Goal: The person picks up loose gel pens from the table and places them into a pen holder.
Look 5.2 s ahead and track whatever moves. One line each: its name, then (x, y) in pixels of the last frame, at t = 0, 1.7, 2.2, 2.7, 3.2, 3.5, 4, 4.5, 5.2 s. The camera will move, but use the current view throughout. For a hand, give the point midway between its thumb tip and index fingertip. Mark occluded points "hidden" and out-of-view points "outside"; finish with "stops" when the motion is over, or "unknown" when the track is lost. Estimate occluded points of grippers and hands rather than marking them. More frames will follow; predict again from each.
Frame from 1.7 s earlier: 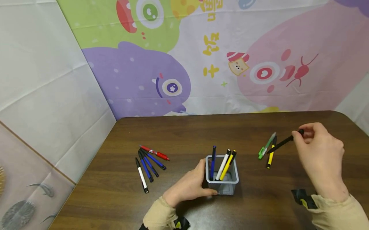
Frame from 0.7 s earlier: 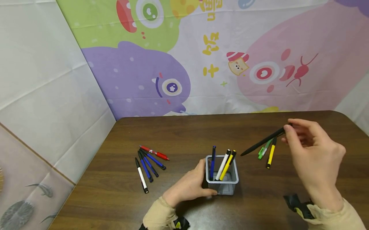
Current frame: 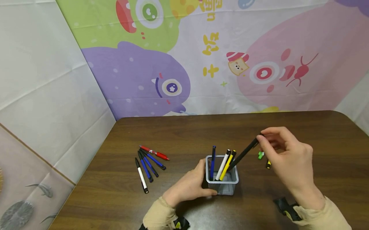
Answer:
black gel pen: (244, 153) (229, 168) stops
yellow gel pen: (269, 164) (269, 164) (269, 164) (269, 164) (269, 164) (269, 164) (269, 164) (273, 151) (277, 150)
right hand: (255, 135) (230, 151) (230, 151) (239, 146) unknown

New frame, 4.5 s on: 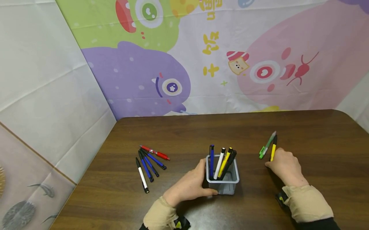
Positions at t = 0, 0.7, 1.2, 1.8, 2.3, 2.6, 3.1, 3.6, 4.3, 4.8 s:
yellow gel pen: (273, 151) (277, 150) (279, 146) (279, 141) (276, 142) (273, 141) (261, 143) (243, 153) (232, 165) (230, 166)
right hand: (265, 160) (272, 162) (278, 152) (281, 137) (279, 128) (277, 125) (272, 125) (250, 135) (233, 149) (231, 151)

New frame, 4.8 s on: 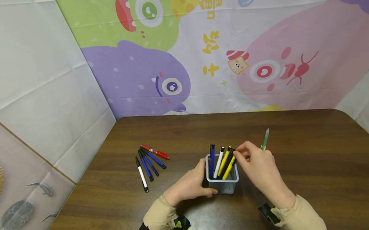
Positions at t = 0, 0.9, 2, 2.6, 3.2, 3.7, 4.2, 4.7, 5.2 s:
green gel pen: (265, 141) (265, 141) (265, 141) (265, 141) (263, 143) (262, 149) (263, 149) (268, 146) (270, 146)
right hand: (231, 150) (230, 147) (255, 138) (252, 152) (257, 158) (262, 161) (265, 156) (266, 145) (270, 136)

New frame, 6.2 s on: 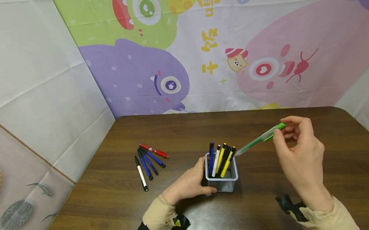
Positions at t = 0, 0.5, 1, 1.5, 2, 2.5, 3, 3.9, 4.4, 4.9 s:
green gel pen: (261, 139) (242, 154) (233, 161) stops
red gel pen: (154, 151) (154, 151) (154, 151) (154, 151) (154, 151) (154, 151) (154, 151) (154, 151) (154, 151) (147, 149)
left hand: (210, 170) (210, 170) (210, 170) (210, 170) (210, 170) (210, 170) (210, 170) (184, 153) (166, 153) (164, 154)
right hand: (273, 124) (246, 135) (233, 147) (230, 151) (229, 150) (230, 152) (224, 165) stops

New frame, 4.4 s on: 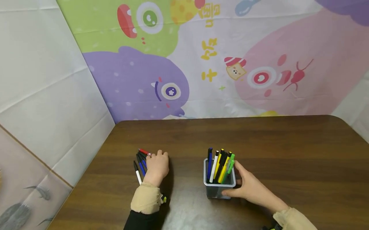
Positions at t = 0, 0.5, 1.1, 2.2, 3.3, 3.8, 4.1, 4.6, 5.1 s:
red gel pen: (146, 153) (145, 152) (153, 159) (166, 138) (189, 149) (202, 160) (206, 164) (209, 170) (210, 170)
left hand: (164, 157) (163, 159) (160, 161) (164, 140) (180, 132) (195, 140) (201, 147) (207, 157) (206, 157)

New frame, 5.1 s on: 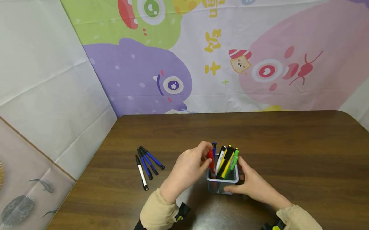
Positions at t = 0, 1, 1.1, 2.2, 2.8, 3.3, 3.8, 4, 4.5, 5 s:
blue gel pen: (152, 158) (152, 158) (152, 158) (152, 158) (149, 152) (150, 151) (163, 143) (169, 139) (186, 136) (205, 148)
left hand: (209, 152) (196, 147) (185, 149) (162, 159) stops

